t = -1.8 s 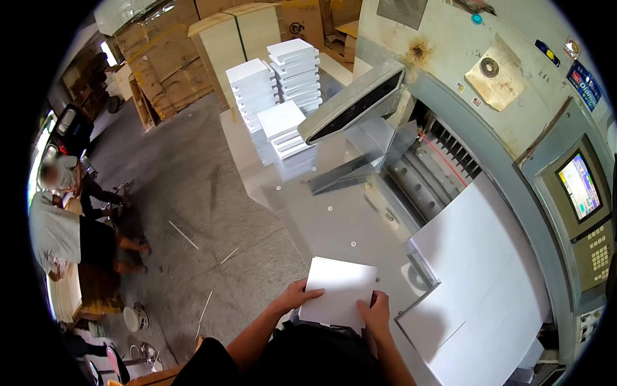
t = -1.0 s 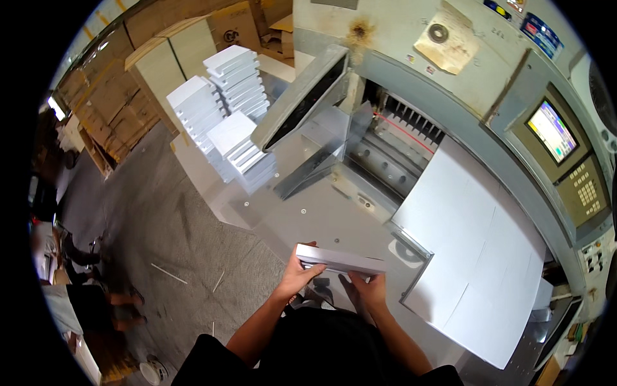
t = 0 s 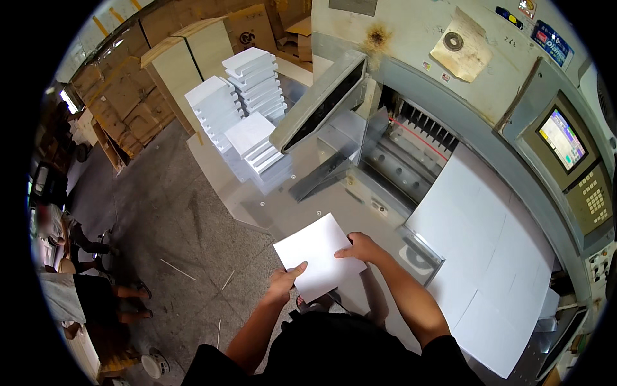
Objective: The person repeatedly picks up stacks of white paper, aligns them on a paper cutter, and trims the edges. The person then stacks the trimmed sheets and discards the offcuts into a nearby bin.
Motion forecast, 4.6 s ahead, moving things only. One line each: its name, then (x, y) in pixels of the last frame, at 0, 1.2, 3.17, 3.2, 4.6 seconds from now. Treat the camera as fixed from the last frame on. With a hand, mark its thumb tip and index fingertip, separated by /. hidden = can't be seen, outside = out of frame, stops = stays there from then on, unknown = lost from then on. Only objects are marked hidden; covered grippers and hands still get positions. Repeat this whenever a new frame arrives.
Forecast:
white paper stack: (319, 257) (292, 246) (292, 246) (292, 246) hidden
white paper stack: (451, 294) (453, 295) (345, 260) (339, 257) (326, 254)
left hand: (306, 264)/(303, 262) (284, 315)/(297, 316) (329, 271)/(325, 268) (324, 263)/(321, 263) (369, 334)/(367, 336)
right hand: (337, 257)/(342, 243) (424, 309)/(440, 294) (375, 260)/(378, 255) (369, 249)/(372, 247) (459, 322)/(471, 317)

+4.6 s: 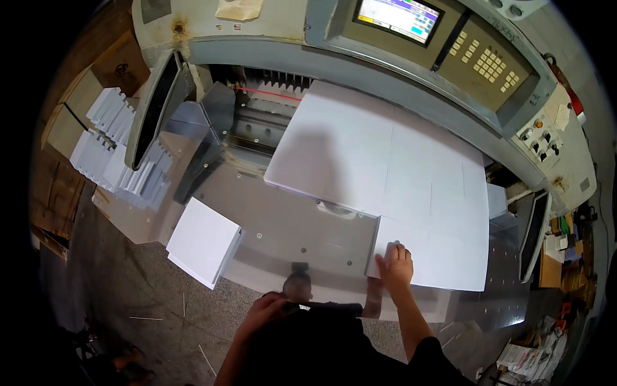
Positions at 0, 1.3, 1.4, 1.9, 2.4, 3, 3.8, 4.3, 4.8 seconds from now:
white paper stack: (400, 250) (287, 273) (286, 276) (283, 263) (290, 253) (201, 241) stops
white paper stack: (297, 169) (297, 169) (297, 169) (297, 169) (297, 169) (297, 169) (297, 164) (284, 197) (292, 282)
left hand: (281, 300)/(284, 303) (269, 278)/(266, 266) (270, 277)/(266, 262) (269, 269)/(259, 254) (271, 268)/(261, 259) (192, 252)/(193, 255) (179, 270)/(189, 271) (244, 310)/(253, 313) (262, 296)/(274, 294)
right hand: (380, 255)/(393, 245) (315, 272)/(314, 254) (311, 272)/(314, 250) (305, 263)/(309, 251) (313, 259)/(314, 243) (217, 226)/(224, 220) (291, 181)/(301, 168) (286, 225)/(290, 202) (301, 310)/(297, 291)

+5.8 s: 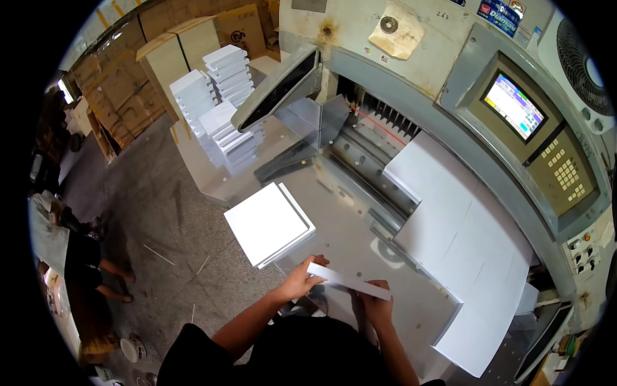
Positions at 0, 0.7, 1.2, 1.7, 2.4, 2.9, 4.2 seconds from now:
white paper stack: (349, 282) (328, 251) (274, 214) stops
white paper stack: (424, 236) (424, 236) (424, 236) (424, 236) (430, 234) (332, 293) (348, 283)
left hand: (326, 278)/(325, 261) (305, 262)/(300, 250) (260, 222)/(258, 229) (259, 224)/(258, 228) (242, 283)/(253, 293) (303, 296)/(308, 297) (322, 282)/(315, 267)
right hand: (359, 290)/(371, 285) (350, 263)/(360, 257) (296, 209)/(305, 211) (295, 208)/(302, 212) (410, 236)/(423, 233) (323, 315)/(326, 300) (362, 293)/(368, 287)

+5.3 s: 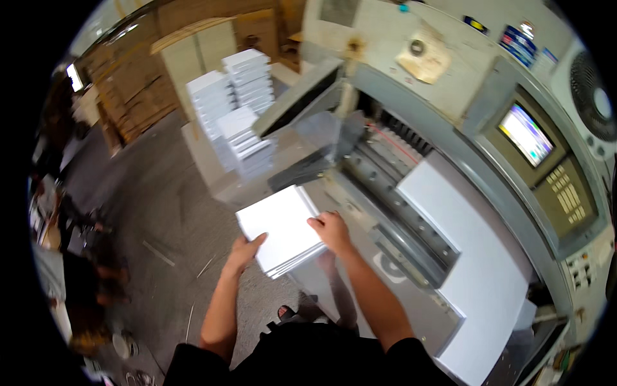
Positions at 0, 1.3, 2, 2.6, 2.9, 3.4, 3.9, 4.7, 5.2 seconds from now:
white paper stack: (463, 287) (328, 302) (354, 294) (312, 242) (284, 218) (282, 222) stops
white paper stack: (460, 347) (460, 347) (460, 347) (460, 347) (460, 347) (460, 347) (460, 347) (474, 344) (401, 335)
white paper stack: (481, 367) (481, 367) (481, 367) (481, 367) (481, 367) (481, 367) (481, 367) (483, 361) (472, 343)
left hand: (264, 236)/(256, 239) (309, 306)/(309, 302) (330, 289)/(329, 278) (289, 257)/(283, 257) (268, 225)/(267, 237) (265, 229)/(263, 239) (235, 275)/(239, 293) (437, 343)/(435, 333) (353, 332)/(343, 328)
right hand: (308, 222)/(317, 219) (329, 317)/(335, 301) (367, 301)/(376, 295) (341, 250)/(347, 244) (307, 211)/(313, 211) (304, 216)/(311, 216) (392, 300)/(390, 300) (478, 369)/(477, 371) (441, 344)/(446, 344)

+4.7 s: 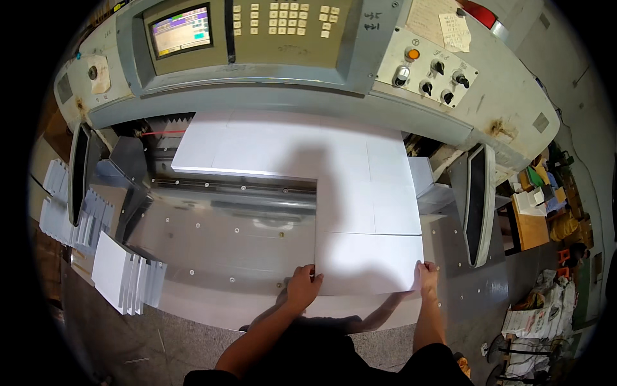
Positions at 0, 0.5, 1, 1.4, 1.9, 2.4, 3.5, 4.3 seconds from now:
white paper stack: (345, 263) (244, 300) (192, 311) (173, 308) (176, 296) (101, 275) (115, 271) (115, 271)
white paper stack: (398, 263) (295, 280) (199, 264) (129, 280) (129, 280) (129, 280) (243, 248) (170, 290)
left hand: (321, 277)/(313, 268) (227, 316)/(219, 317) (202, 324)/(206, 319) (180, 320)/(178, 308) (177, 307)/(169, 299) (104, 288)/(112, 287) (152, 333)/(160, 335) (179, 304)/(176, 298)
right hand: (419, 263)/(421, 265) (331, 274)/(338, 269) (253, 223)/(259, 213) (217, 305)/(218, 294) (213, 296)/(214, 283) (117, 252)/(123, 248) (250, 224)/(258, 214) (204, 280)/(202, 272)

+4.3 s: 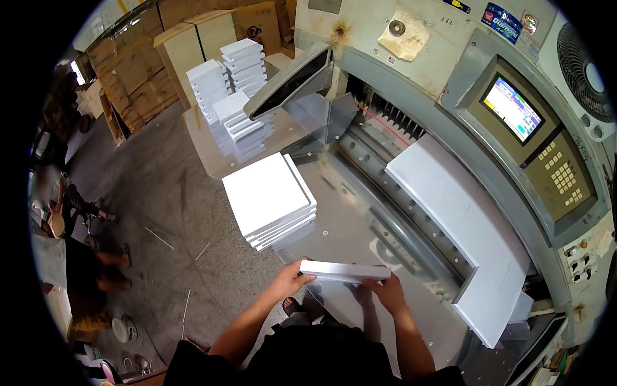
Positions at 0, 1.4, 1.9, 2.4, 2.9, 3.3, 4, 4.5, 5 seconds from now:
white paper stack: (345, 271) (270, 185) stops
white paper stack: (414, 166) (414, 166) (414, 166) (408, 172) (376, 215) (337, 287) (333, 277) (338, 277) (340, 268)
white paper stack: (448, 198) (448, 198) (448, 198) (444, 204) (422, 241) (396, 286) (401, 268) stops
left hand: (316, 277)/(315, 269) (244, 195)/(245, 203) (263, 242)/(273, 252) (402, 177)/(400, 163) (361, 229)/(358, 212) (312, 297)/(303, 288) (305, 287)/(307, 274) (318, 272)/(313, 250) (319, 273)/(314, 257)
right hand: (364, 280)/(366, 271) (293, 184)/(299, 190) (421, 219)/(425, 218) (437, 212)/(443, 211) (408, 256)/(419, 247) (389, 304)/(398, 290) (361, 286)/(365, 276) (353, 280)/(366, 267) (350, 282)/(363, 275)

